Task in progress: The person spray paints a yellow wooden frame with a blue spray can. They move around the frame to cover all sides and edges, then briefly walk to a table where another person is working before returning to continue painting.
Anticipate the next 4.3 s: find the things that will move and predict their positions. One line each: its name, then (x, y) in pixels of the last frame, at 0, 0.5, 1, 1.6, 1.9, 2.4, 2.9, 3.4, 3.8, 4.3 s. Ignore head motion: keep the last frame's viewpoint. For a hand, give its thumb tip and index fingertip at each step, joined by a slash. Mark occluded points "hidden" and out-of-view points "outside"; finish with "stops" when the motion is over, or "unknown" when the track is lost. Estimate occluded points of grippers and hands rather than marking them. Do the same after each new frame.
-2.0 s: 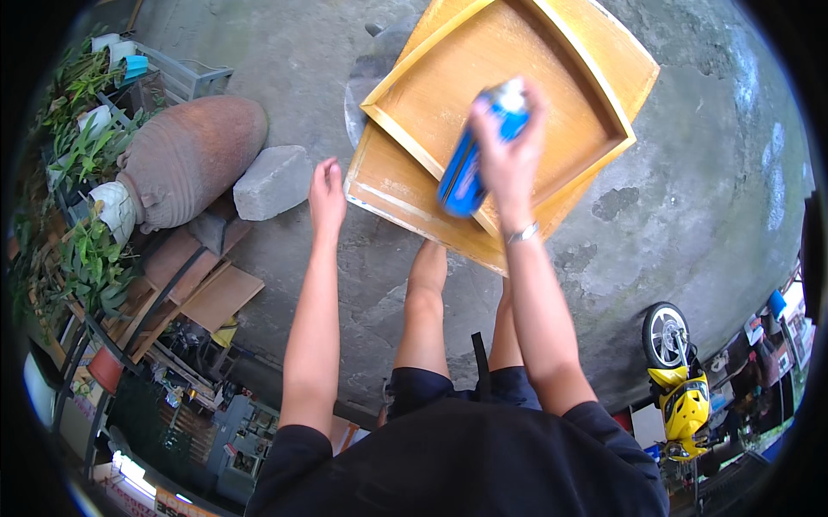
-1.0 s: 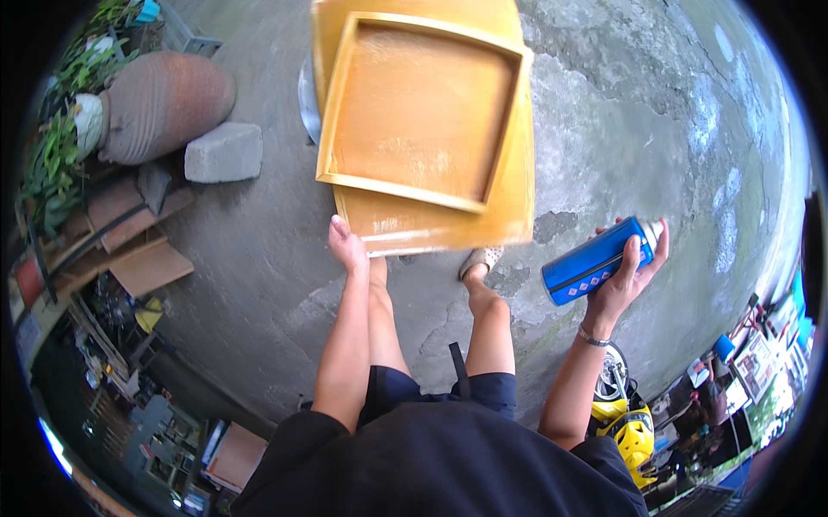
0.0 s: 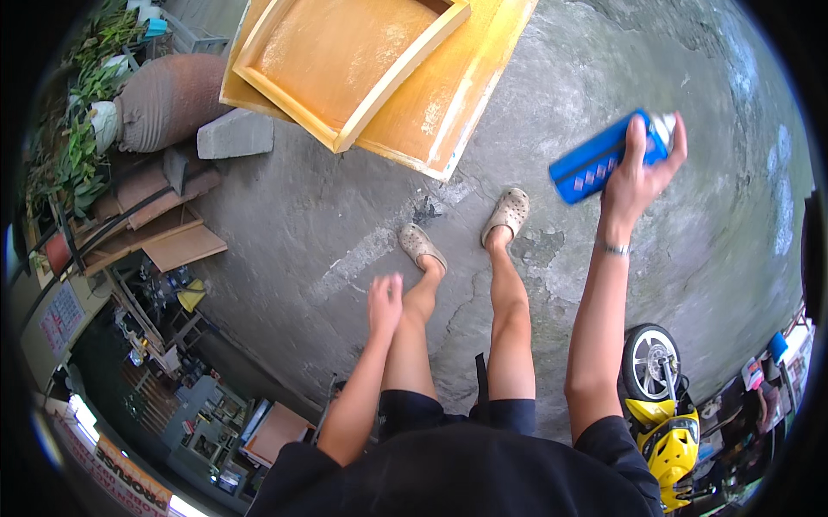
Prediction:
blue spray can: (608, 158) (441, 214) (538, 110) (385, 265) (458, 180) (371, 274) (442, 191) (396, 238) (523, 93) (464, 163)
left hand: (400, 279)/(398, 279) (411, 331)/(384, 310) (410, 351)/(372, 323) (402, 345)/(371, 317) (403, 348)/(371, 320) (404, 347)/(372, 319) (404, 347)/(373, 320) (406, 344)/(376, 318) stops
right hand: (634, 117)/(670, 116) (419, 195)/(454, 155) (559, 72)/(601, 68) (366, 252)/(388, 214) (461, 143)/(513, 130) (351, 262)/(373, 226) (442, 155)/(495, 136) (376, 222)/(407, 184) (539, 51)/(584, 40) (444, 139)/(482, 102)

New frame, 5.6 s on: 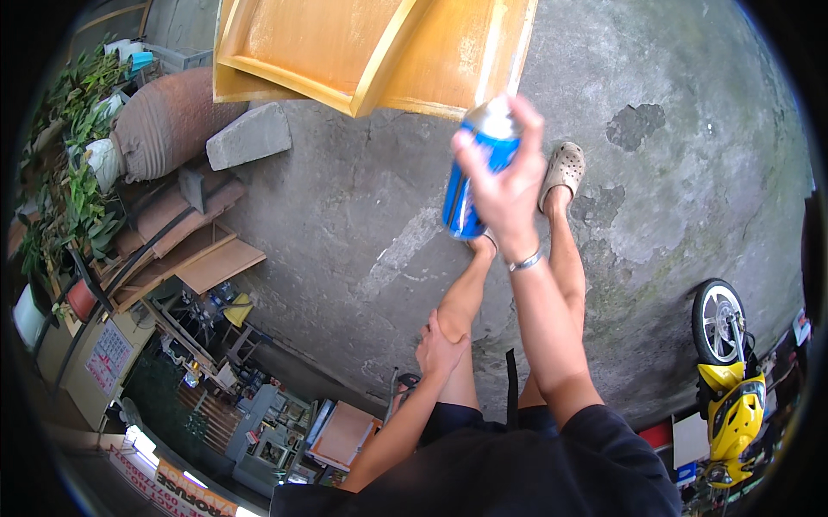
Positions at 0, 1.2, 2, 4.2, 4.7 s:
blue spray can: (479, 171) (445, 205) (440, 238) outside (550, 16)
left hand: (467, 337)/(430, 310) (466, 339)/(431, 312) (480, 336)/(442, 309) (462, 308)/(426, 280) (426, 289)/(405, 277)
right hand: (456, 139)/(502, 101) (419, 174)/(466, 122) (407, 217)/(434, 155) outside outside

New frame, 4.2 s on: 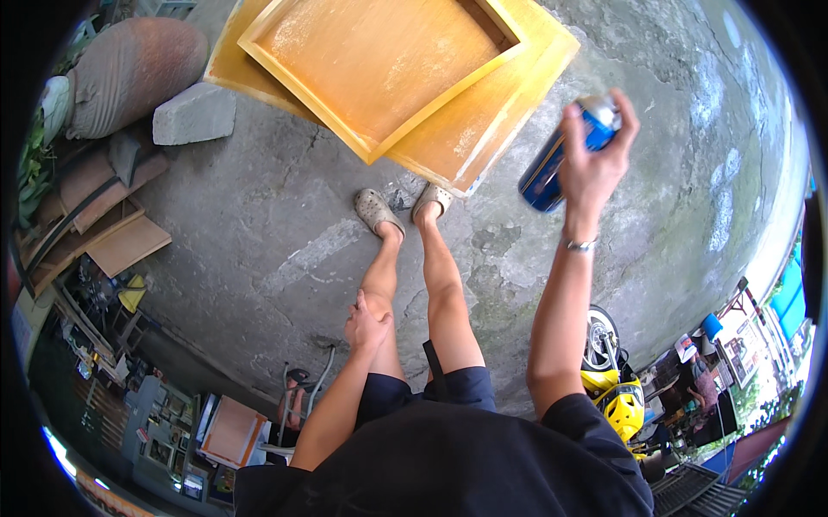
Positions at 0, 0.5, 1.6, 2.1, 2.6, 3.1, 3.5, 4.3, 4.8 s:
blue spray can: (568, 155) (547, 167) (484, 49) (253, 146) (364, 23) (297, 76) outside outside (243, 149)
left hand: (387, 316)/(357, 290) (359, 298)/(336, 285) (305, 309)/(275, 274) (302, 299)/(265, 261) (308, 300)/(269, 262) (306, 300)/(268, 262) (306, 299)/(269, 262) (284, 272)/(255, 251) (174, 85)/(186, 84)
right hand: (569, 109)/(611, 96) (538, 125)/(577, 104) outside/(584, 21) (242, 120)/(283, 76) outside (288, 45)/(338, 18) outside outside (230, 144)/(258, 86)

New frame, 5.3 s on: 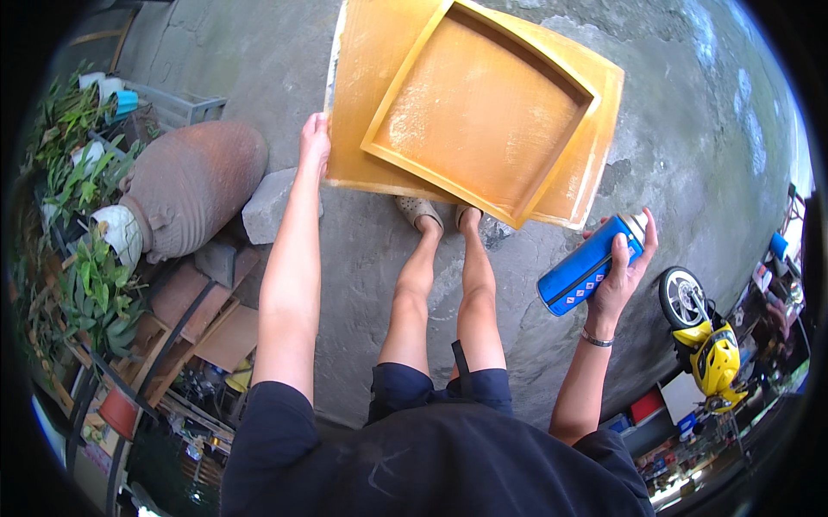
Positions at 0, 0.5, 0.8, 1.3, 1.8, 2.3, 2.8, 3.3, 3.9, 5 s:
blue spray can: (591, 265) (637, 302) (686, 278) (736, 236) (627, 258) (641, 179) (565, 296) (593, 234) (589, 237) (630, 158)
yellow wooden tray-like frame: (481, 112) (482, 124) (489, 112) (469, 117) (445, 111) stops
yellow-stained flat wooden board: (468, 116) (470, 130) (486, 126) (464, 156) (446, 149) stops
left hand: (322, 112)/(332, 116) (350, 205)/(362, 203) (395, 231)/(399, 220) (415, 241)/(413, 228) (477, 298)/(485, 299) (499, 345)/(498, 349) (521, 346)/(485, 344) (516, 347)/(481, 342) (515, 347)/(482, 342) (522, 342)/(489, 338)
right hand: (619, 234)/(645, 212) (663, 283)/(685, 258) (708, 262)/(721, 236) (756, 234)/(763, 223) (614, 249)/(633, 217) (649, 158)/(666, 146) (549, 291)/(565, 258) (595, 212)/(616, 192) (585, 220)/(607, 198) (640, 134)/(657, 122)

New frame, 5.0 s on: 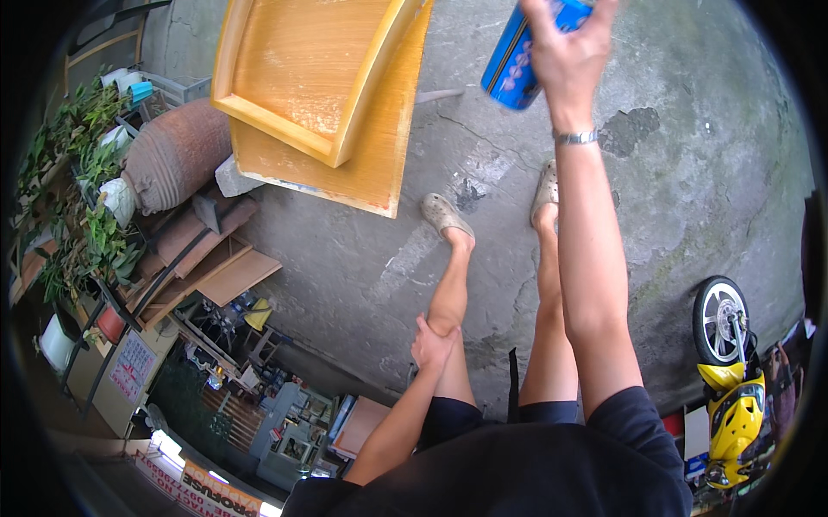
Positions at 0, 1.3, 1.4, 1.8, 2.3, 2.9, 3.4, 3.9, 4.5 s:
blue spray can: (532, 47) (495, 123) (524, 66) (460, 182) (433, 206) (395, 298) (472, 160) (405, 275) (522, 77)
right hand: outside (458, 85)/(515, 33) (521, 8)/outside (429, 150)/(477, 96) (403, 176)/(445, 126) (376, 291)/(386, 252) (461, 121)/(516, 88) (382, 264)/(400, 223) (521, 22)/outside

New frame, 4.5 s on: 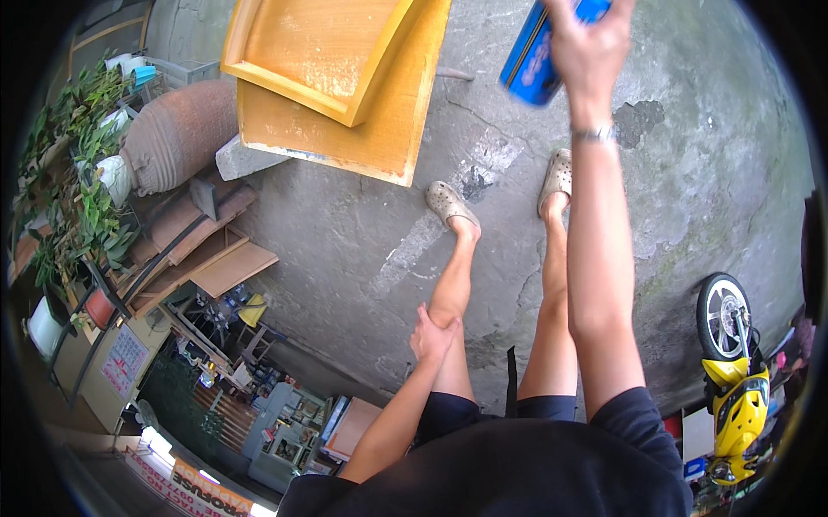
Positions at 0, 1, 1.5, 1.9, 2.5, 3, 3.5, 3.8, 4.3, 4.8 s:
blue spray can: (550, 39) (451, 212) (563, 31) outside (241, 127) (260, 51) (265, 10) outside (241, 79) outside
yellow wooden tray-like frame: (323, 30) (323, 30) (323, 30) (323, 30) (323, 30) (323, 30) (323, 30) (323, 30) (323, 30) (333, 9)
yellow-stained flat wooden board: (339, 69) (339, 69) (339, 69) (339, 69) (339, 69) (339, 69) (339, 69) (339, 69) (339, 69) (349, 29)
left hand: (458, 321)/(421, 304) (459, 320)/(422, 301) (424, 305)/(405, 300) (418, 291)/(367, 260) (371, 275)/(336, 243) (388, 276)/(348, 247) (385, 273)/(346, 242) (386, 272)/(343, 241) (254, 176)/(256, 175) (262, 96)/(279, 98)
right hand: outside (420, 193)/(455, 138) outside unknown

